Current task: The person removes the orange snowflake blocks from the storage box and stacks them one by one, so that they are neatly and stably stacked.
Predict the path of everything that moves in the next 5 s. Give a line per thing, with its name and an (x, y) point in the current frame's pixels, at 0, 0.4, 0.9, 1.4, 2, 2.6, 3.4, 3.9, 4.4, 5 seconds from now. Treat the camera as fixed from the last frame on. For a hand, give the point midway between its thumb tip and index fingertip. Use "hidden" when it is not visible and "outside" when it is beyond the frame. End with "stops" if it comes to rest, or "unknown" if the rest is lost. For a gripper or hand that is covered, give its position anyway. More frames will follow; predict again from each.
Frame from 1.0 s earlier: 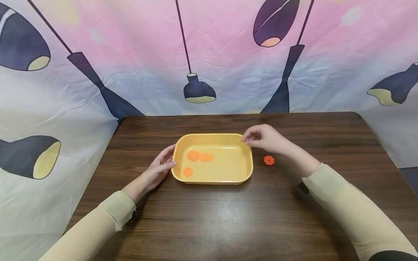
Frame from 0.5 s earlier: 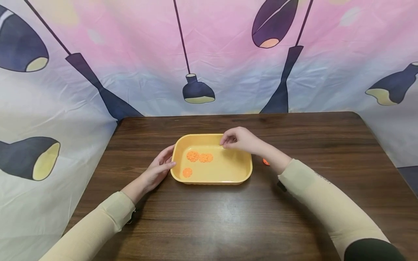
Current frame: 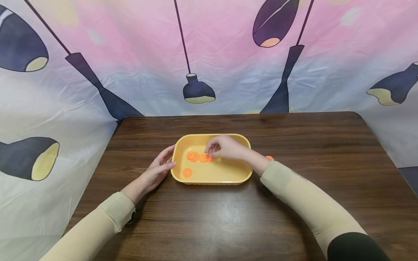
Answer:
orange snowflake block: (204, 158) (204, 158) (204, 158) (204, 159) (205, 161) (206, 162) (213, 154) (232, 151) (258, 149) (269, 156)
right hand: (203, 155) (198, 156) (197, 157) (197, 159) (199, 161) (200, 161) (207, 151) (228, 148) (254, 145) (265, 153)

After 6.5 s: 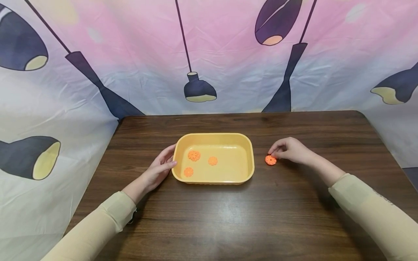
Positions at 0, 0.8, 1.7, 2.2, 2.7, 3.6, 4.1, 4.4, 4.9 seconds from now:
right hand: (267, 155) (261, 148) (229, 141) (217, 147) (209, 155) (208, 161) (209, 160) (208, 159) (214, 152)

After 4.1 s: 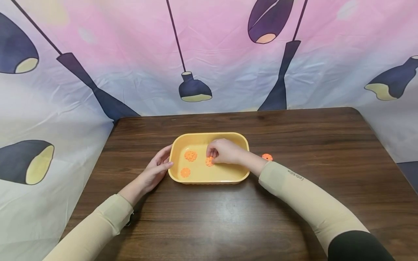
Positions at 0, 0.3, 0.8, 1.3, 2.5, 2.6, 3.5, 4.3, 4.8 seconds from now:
orange snowflake block: (210, 162) (210, 162) (215, 155) (232, 146) (267, 150) (268, 151) (266, 157) stops
right hand: (205, 160) (205, 159) (210, 151) (228, 142) (264, 147) (265, 148) (263, 154) (262, 154) (258, 147)

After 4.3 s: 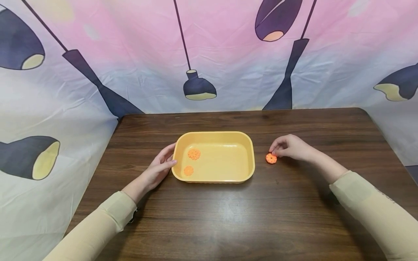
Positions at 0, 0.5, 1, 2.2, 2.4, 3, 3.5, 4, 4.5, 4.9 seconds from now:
right hand: (267, 154) (263, 147) (246, 143) (194, 159) (189, 163) (183, 170) (183, 169) (183, 170) stops

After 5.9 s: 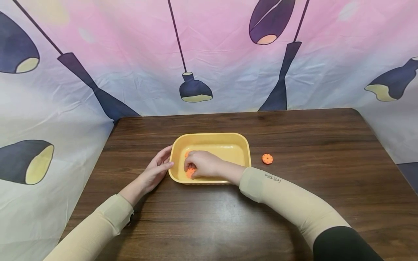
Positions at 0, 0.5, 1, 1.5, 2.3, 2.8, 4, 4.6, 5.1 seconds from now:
orange snowflake block: (191, 173) (193, 173) (202, 166) (220, 154) (252, 144) (265, 150) (267, 157) stops
right hand: (184, 176) (187, 172) (195, 164) (214, 152) (248, 140) (261, 147) (264, 154) (264, 153) (260, 145)

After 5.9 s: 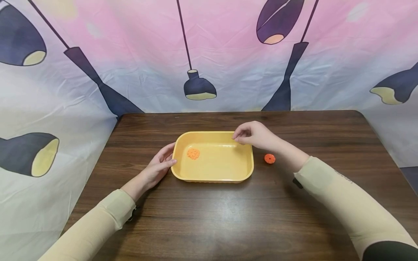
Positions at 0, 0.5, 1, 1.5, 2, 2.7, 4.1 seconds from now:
right hand: (231, 140) (208, 141) (192, 147) (185, 147) (186, 149) (185, 154) (186, 155)

